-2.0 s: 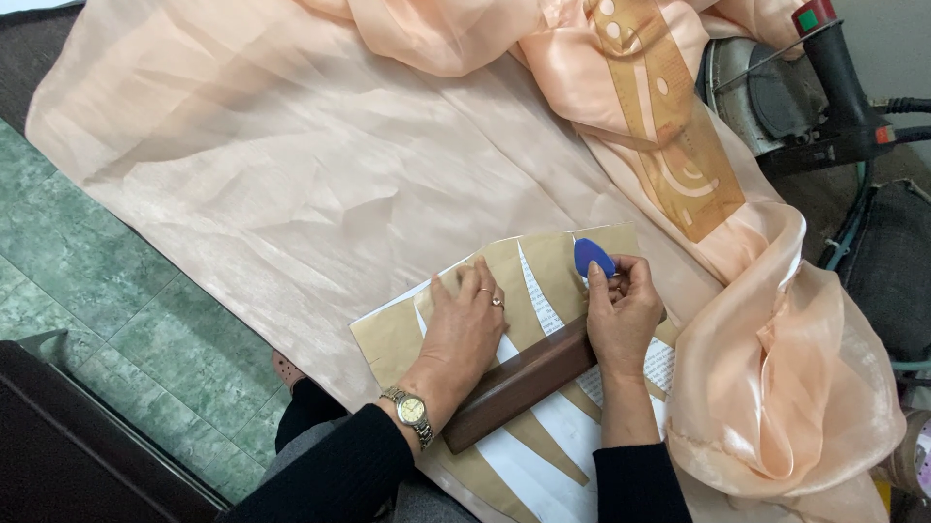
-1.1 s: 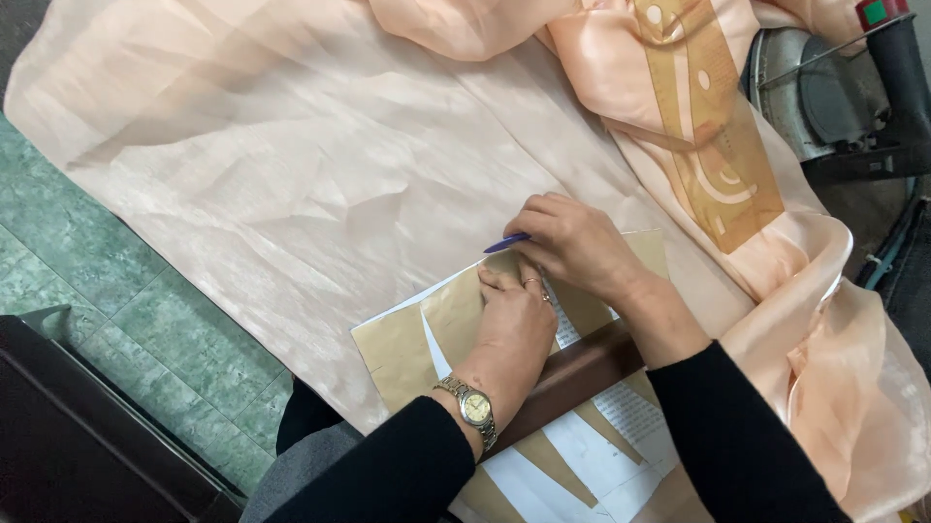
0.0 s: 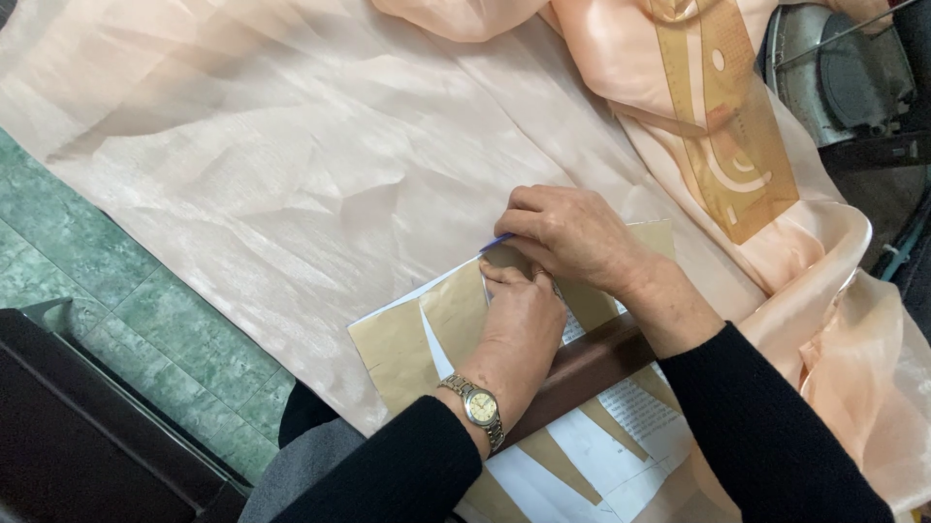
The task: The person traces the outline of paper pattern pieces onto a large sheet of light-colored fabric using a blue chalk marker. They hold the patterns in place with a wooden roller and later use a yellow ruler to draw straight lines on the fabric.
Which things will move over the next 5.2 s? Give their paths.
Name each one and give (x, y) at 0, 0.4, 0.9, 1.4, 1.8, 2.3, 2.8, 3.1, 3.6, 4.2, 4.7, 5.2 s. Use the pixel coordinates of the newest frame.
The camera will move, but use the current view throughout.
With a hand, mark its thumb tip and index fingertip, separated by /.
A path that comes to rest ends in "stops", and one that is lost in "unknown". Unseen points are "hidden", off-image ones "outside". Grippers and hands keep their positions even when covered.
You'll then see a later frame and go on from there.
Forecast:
blue tailor's chalk: (498, 241) (495, 244) (540, 224) (525, 231) (533, 230) (561, 221) (546, 227) (567, 224) (554, 224) (592, 218) stops
left hand: (532, 307)/(531, 287) (526, 307)/(530, 289) (526, 307)/(525, 281) (531, 311)/(523, 287) (525, 312)/(523, 287) (530, 308)/(544, 267) (531, 309)/(547, 270) (525, 314)/(546, 273) (531, 315)/(542, 280) (524, 319)/(548, 274) (536, 309)/(555, 265) (537, 307)/(562, 260)
right hand: (508, 239)/(511, 235) (507, 239)/(516, 239) (555, 226)/(561, 221) (535, 231)/(542, 229) (544, 232)/(550, 228) (567, 226)/(572, 217) (557, 232)/(562, 224) (578, 226)/(583, 219) (563, 227)/(563, 218) (601, 223)/(604, 216) (593, 223)/(593, 214) (604, 224)/(602, 213)

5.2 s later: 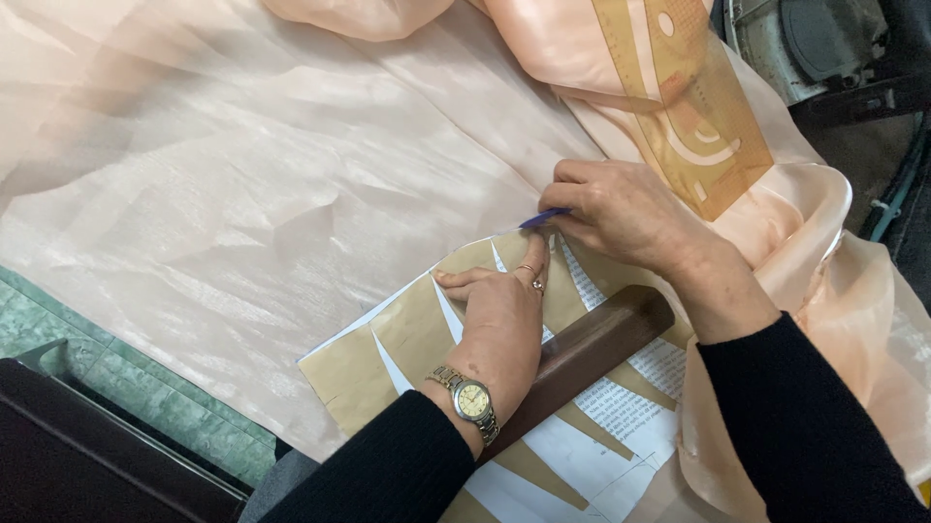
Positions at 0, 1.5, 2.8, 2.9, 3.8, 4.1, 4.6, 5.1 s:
blue tailor's chalk: (541, 219) (557, 218) (589, 210) (600, 208) (601, 207) (638, 196) (624, 201) (672, 192)
left hand: (497, 315)/(521, 261) (540, 317)/(550, 271) (539, 303)/(558, 258) (534, 309)/(548, 264) (545, 294)/(553, 259) (539, 288)/(589, 241) (542, 280)/(605, 235) (544, 279)/(610, 234)
right hand: (555, 221)/(551, 210) (568, 220)/(574, 213) (606, 215)/(606, 205) (618, 213)/(617, 202) (619, 210)/(617, 204) (658, 199)/(655, 191) (644, 202)/(644, 196) (687, 201)/(689, 189)

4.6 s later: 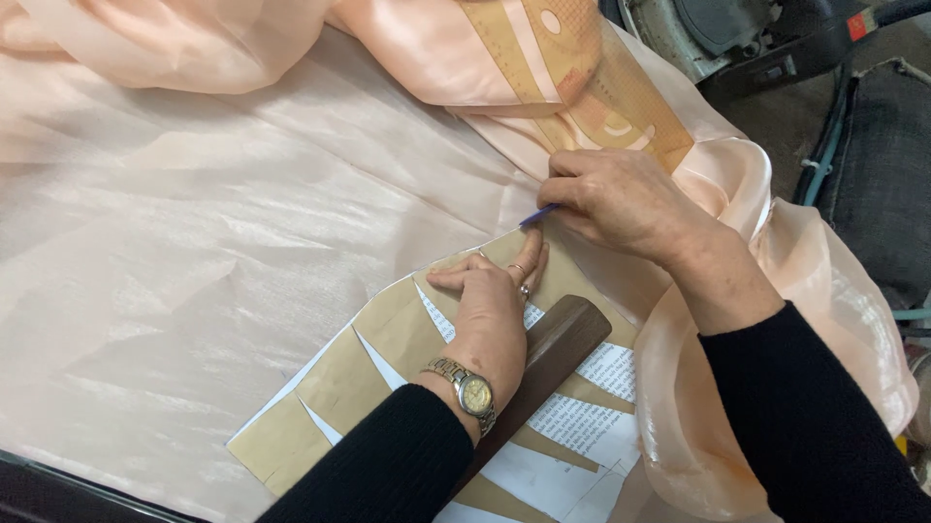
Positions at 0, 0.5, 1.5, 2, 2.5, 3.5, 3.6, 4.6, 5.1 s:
blue tailor's chalk: (538, 215) (586, 198) (504, 352) (504, 346) (502, 343) (505, 361) (506, 364) (531, 401) outside
left hand: (475, 305)/(534, 247) (475, 307)/(537, 247) (254, 487)/(277, 447) (219, 440)/(236, 406) (304, 481)/(343, 448) (307, 469)/(348, 431) (308, 466)/(349, 430) (320, 470)/(354, 440) outside
right hand: (559, 213)/(556, 208) (602, 205)/(601, 193) (509, 369)/(517, 355) (507, 360)/(519, 358) (508, 356)/(518, 361) (504, 372)/(514, 376) (504, 374)/(517, 380) (526, 417)/(545, 405) outside

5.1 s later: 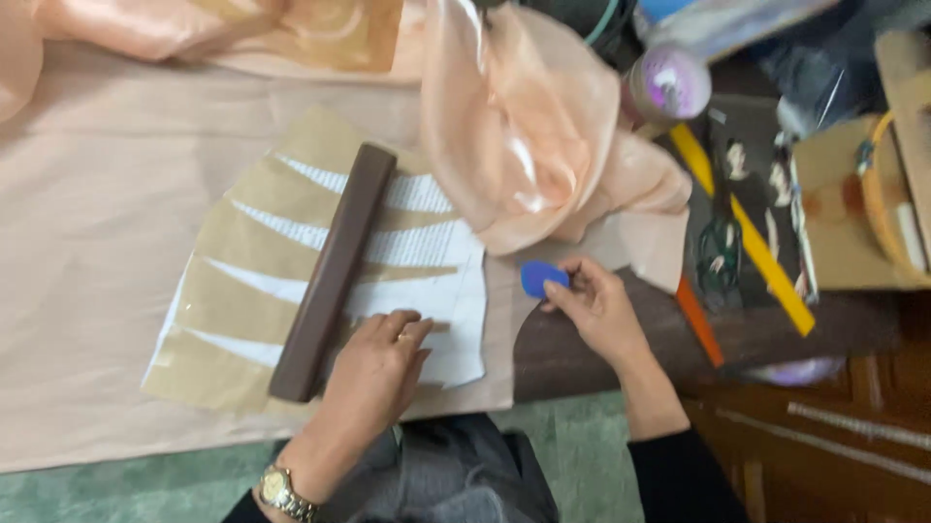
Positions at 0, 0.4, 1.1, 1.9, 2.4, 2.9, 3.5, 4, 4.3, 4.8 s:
blue tailor's chalk: (544, 279) (539, 288) (519, 300) (511, 331) (510, 335) (511, 332) (511, 331) (513, 327) stops
left hand: (423, 352)/(430, 325) (427, 324)/(425, 311) (405, 351)/(406, 343) (435, 381)/(433, 374) stops
right hand: (548, 286)/(555, 283) (546, 293)/(545, 282) (526, 305)/(526, 296) (519, 332)/(518, 325) (518, 337)/(516, 329) (519, 333)/(518, 326) (520, 332)/(519, 325) (521, 326)/(520, 320) (522, 322)/(522, 317) (524, 319)/(524, 314)

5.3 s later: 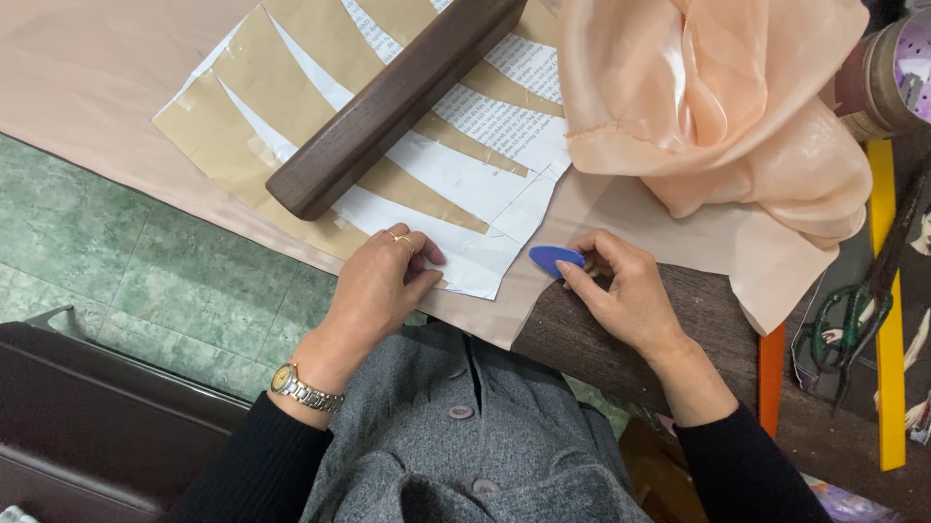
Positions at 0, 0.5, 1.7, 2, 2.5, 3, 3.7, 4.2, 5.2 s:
blue tailor's chalk: (556, 260) (554, 257) (552, 237) (550, 236) (550, 238) (548, 239) (540, 241) stops
left hand: (438, 278)/(433, 266) (436, 276)/(433, 266) (461, 271)/(483, 235) (464, 273)/(485, 236) (463, 272)/(485, 237) (461, 274)/(486, 235) (464, 274)/(489, 233) (477, 283)/(509, 252) (485, 288)/(513, 251)
right hand: (565, 265)/(570, 259) (562, 261)/(567, 254) (556, 243)/(566, 234) (554, 244)/(564, 231) (556, 245)/(561, 234) (556, 246)/(563, 235) (547, 246)/(551, 240) (542, 248)/(548, 244) (542, 252)/(547, 248)

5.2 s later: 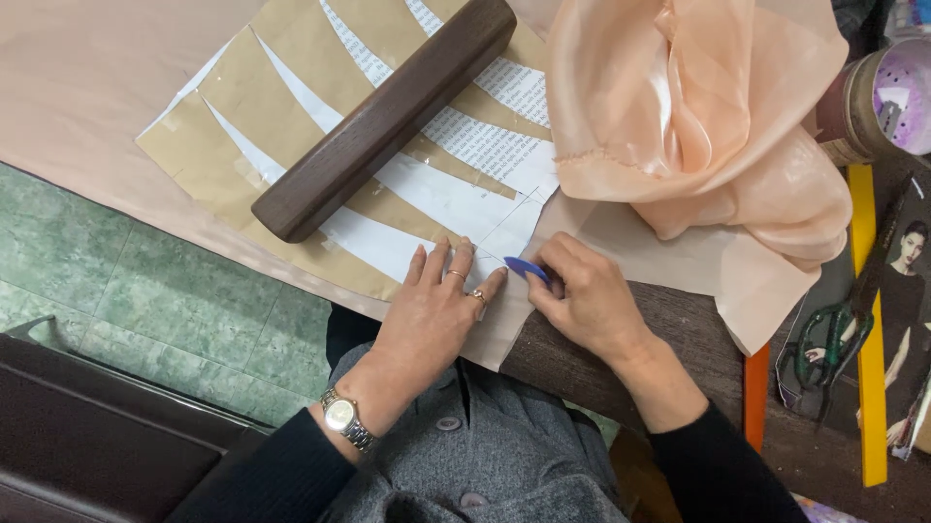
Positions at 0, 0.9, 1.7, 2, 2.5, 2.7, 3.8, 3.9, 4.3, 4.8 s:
blue tailor's chalk: (527, 270) (569, 197) (557, 199) (600, 227) (563, 216) (560, 195) (575, 149) (554, 156) (607, 115) (591, 135)
sheer peach fabric: (692, 116) (692, 116) (692, 116) (692, 116) (701, 93) (699, 93) (712, 65) (704, 67) (726, 63) (729, 64)
left hand: (474, 310)/(502, 273) (491, 238)/(513, 198) (506, 241)/(538, 211) (506, 242)/(537, 211) (484, 218)/(511, 201) (478, 214)/(509, 203) (508, 202)/(517, 199) (509, 198)/(518, 196) (506, 191)/(526, 169) (523, 198)/(561, 157)
right hand: (530, 275)/(536, 272) (573, 205)/(578, 194) (562, 203)/(562, 195) (606, 233)/(609, 223) (562, 223)/(571, 213) (561, 206)/(571, 194) (577, 160)/(589, 148) (555, 165)/(567, 154) (606, 120)/(624, 108) (592, 140)/(600, 129)

